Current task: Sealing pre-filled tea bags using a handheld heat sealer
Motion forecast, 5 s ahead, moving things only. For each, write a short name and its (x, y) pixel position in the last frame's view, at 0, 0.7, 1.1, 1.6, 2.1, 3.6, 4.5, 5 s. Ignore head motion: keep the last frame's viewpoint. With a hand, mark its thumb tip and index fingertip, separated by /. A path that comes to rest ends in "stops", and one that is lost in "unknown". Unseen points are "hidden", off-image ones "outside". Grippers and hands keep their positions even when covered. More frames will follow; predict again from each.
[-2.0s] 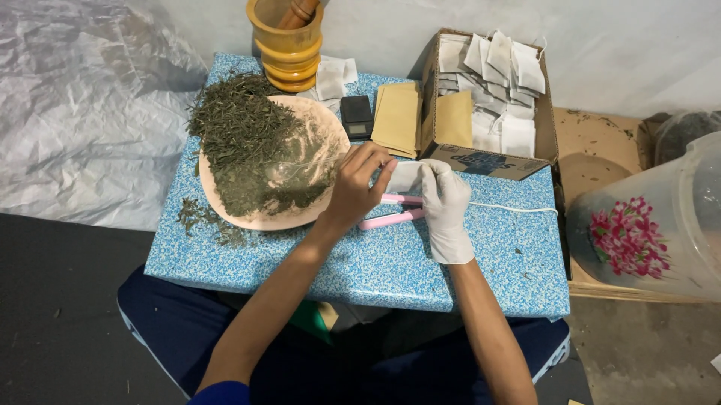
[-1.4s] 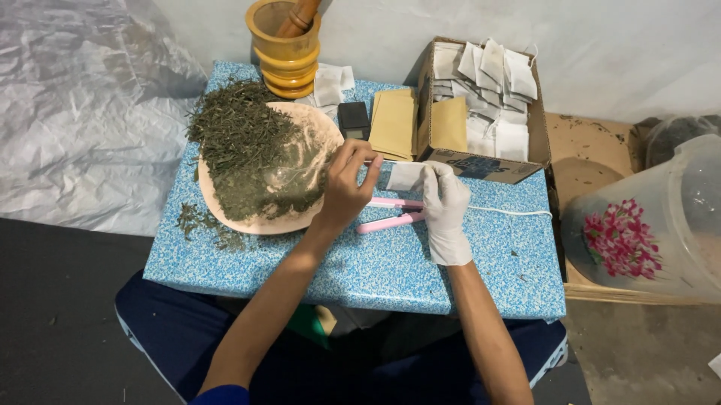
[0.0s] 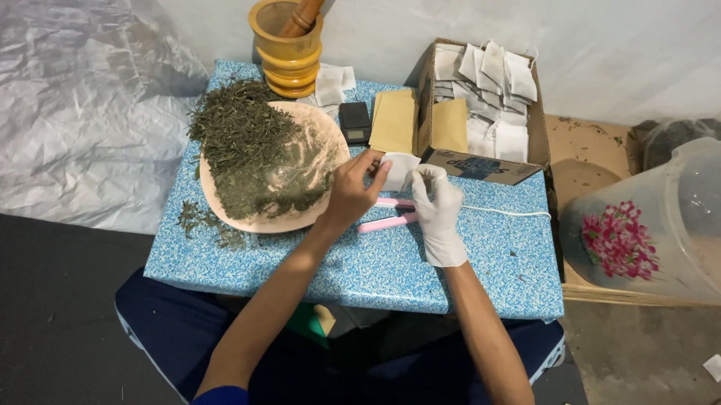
right hand: (412, 172)/(415, 173) (416, 171)/(416, 173) (414, 170)/(414, 173) (417, 171)/(417, 174) (419, 172)/(419, 169) (432, 169)/(428, 171) (419, 175)/(418, 171) (416, 171)/(416, 170)

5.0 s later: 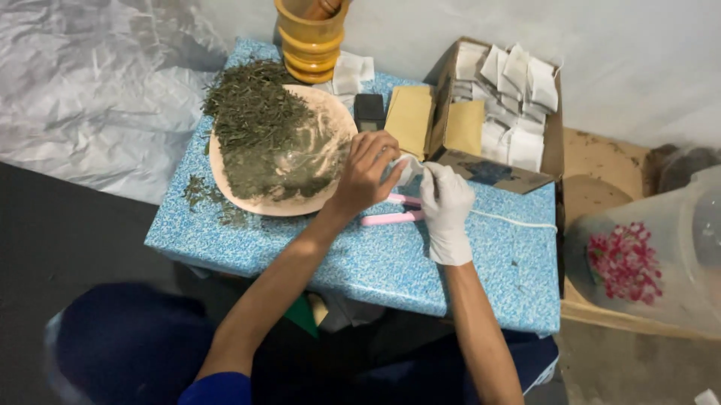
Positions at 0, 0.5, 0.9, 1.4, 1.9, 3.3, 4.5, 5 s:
white tea bag with string: (408, 170) (409, 176) (412, 177) (415, 178) (414, 176) (425, 175) (386, 142) (381, 141)
left hand: (408, 161)/(396, 161) (408, 167)/(397, 166) (405, 165)/(400, 163) (405, 167)/(404, 167) (404, 164)/(405, 164) (395, 154)/(392, 161) (379, 143)/(376, 148) (377, 140)/(371, 142)
right hand: (426, 168)/(426, 167) (427, 169)/(427, 170) (432, 169)/(432, 172) (429, 169)/(430, 170) (430, 171)/(429, 170) (453, 169)/(447, 167) (379, 217)/(394, 176) (382, 236)/(393, 182)

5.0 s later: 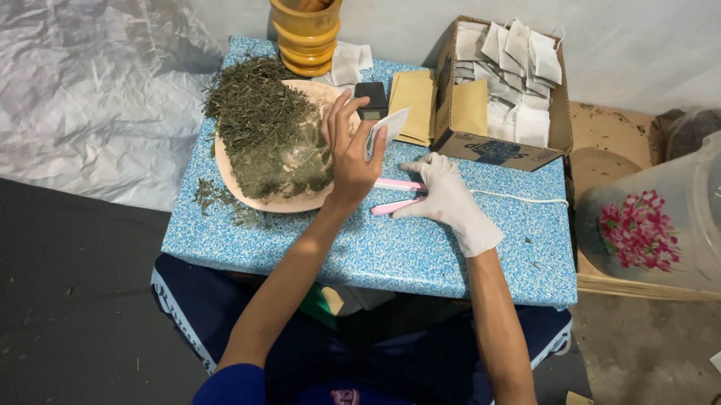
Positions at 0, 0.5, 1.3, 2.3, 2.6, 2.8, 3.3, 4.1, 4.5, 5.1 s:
white tea bag with string: (389, 127) (389, 125) (405, 145) (415, 164) (417, 167) (415, 169) (416, 168) (404, 165) (392, 172) (396, 173)
pink handheld heat sealer: (408, 195) (419, 163) (437, 156) (431, 154) (431, 154) (430, 155) (429, 154) (428, 157) (417, 167) (421, 169)
left hand: (384, 126)/(378, 129) (383, 123)/(378, 126) (393, 139)/(391, 135) (410, 154)/(410, 150) (412, 156)/(410, 154) (411, 155)/(409, 155) (414, 154)/(409, 152) (418, 165)/(408, 154) (428, 175)/(406, 164) (433, 177)/(412, 170)
right hand: (394, 223)/(401, 168) (405, 181)/(416, 167) (443, 155)/(447, 161) (430, 157)/(442, 157) (427, 158)/(442, 155) (426, 160)/(442, 155) (426, 155)/(444, 160) (425, 165)/(443, 159) (422, 174)/(435, 166) (430, 160)/(436, 165)

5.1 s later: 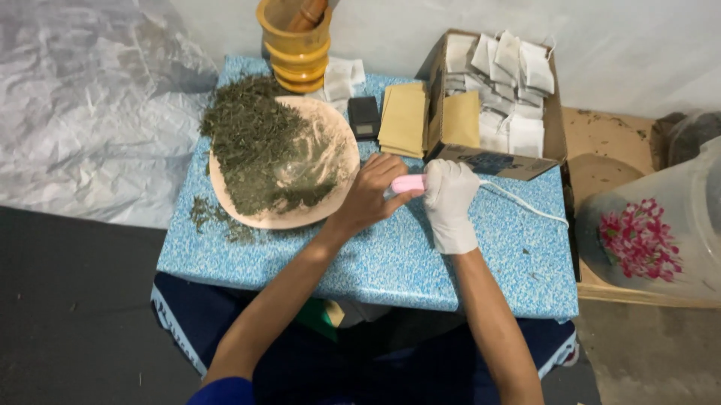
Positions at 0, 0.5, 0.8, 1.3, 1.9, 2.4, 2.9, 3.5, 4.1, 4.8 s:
white tea bag with string: (387, 189) (390, 190) (392, 183) (400, 175) (406, 176) (408, 172) (409, 173) (409, 172) (400, 162) (406, 168)
pink handheld heat sealer: (413, 183) (415, 183) (421, 179) (427, 174) (429, 172) (433, 172) (436, 173) (446, 169) (471, 162) (428, 167)
left hand: (424, 193)/(404, 185) (425, 193)/(406, 182) (419, 190)/(413, 174) (414, 181)/(405, 182) (417, 178)/(404, 182) (418, 177)/(405, 183) (412, 171)/(401, 175) (407, 166)/(397, 170) (389, 157)/(382, 162) (402, 165)/(403, 165)
right hand: (422, 174)/(430, 178) (419, 177)/(435, 178) (438, 166)/(440, 175) (450, 161)/(446, 172) (453, 159)/(449, 171) (458, 159)/(452, 172) (459, 159)/(454, 172) (471, 159)/(465, 170) (470, 156)/(484, 170) (400, 186)/(435, 153)

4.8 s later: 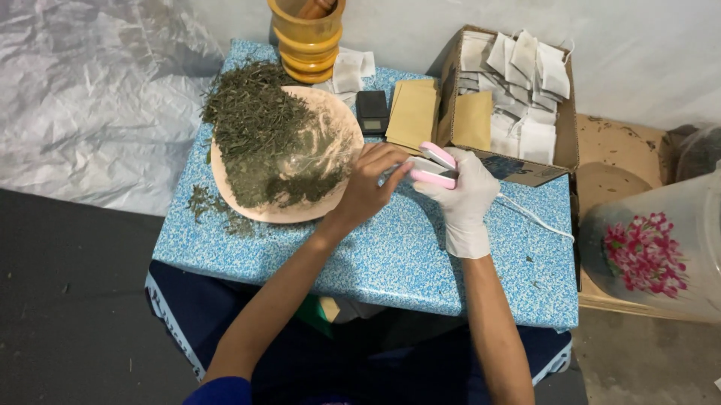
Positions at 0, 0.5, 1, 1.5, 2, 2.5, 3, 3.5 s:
white tea bag with string: (415, 168) (416, 165) (416, 165) (388, 181) hidden hidden hidden hidden
pink handheld heat sealer: (437, 168) (431, 170) (433, 170) (420, 177) (411, 184) stops
left hand: (411, 165)/(411, 165) (407, 165)/(417, 168) (408, 165)/(415, 166) (416, 186)/(409, 165) (421, 188)/(397, 189) (425, 191)/(398, 190) stops
right hand: (406, 186)/(444, 154) (407, 183)/(441, 167) (409, 179)/(441, 169) (402, 189)/(428, 174) (395, 192)/(419, 186) (428, 175)/(430, 183) (423, 175)/(432, 176) (421, 177)/(432, 183)

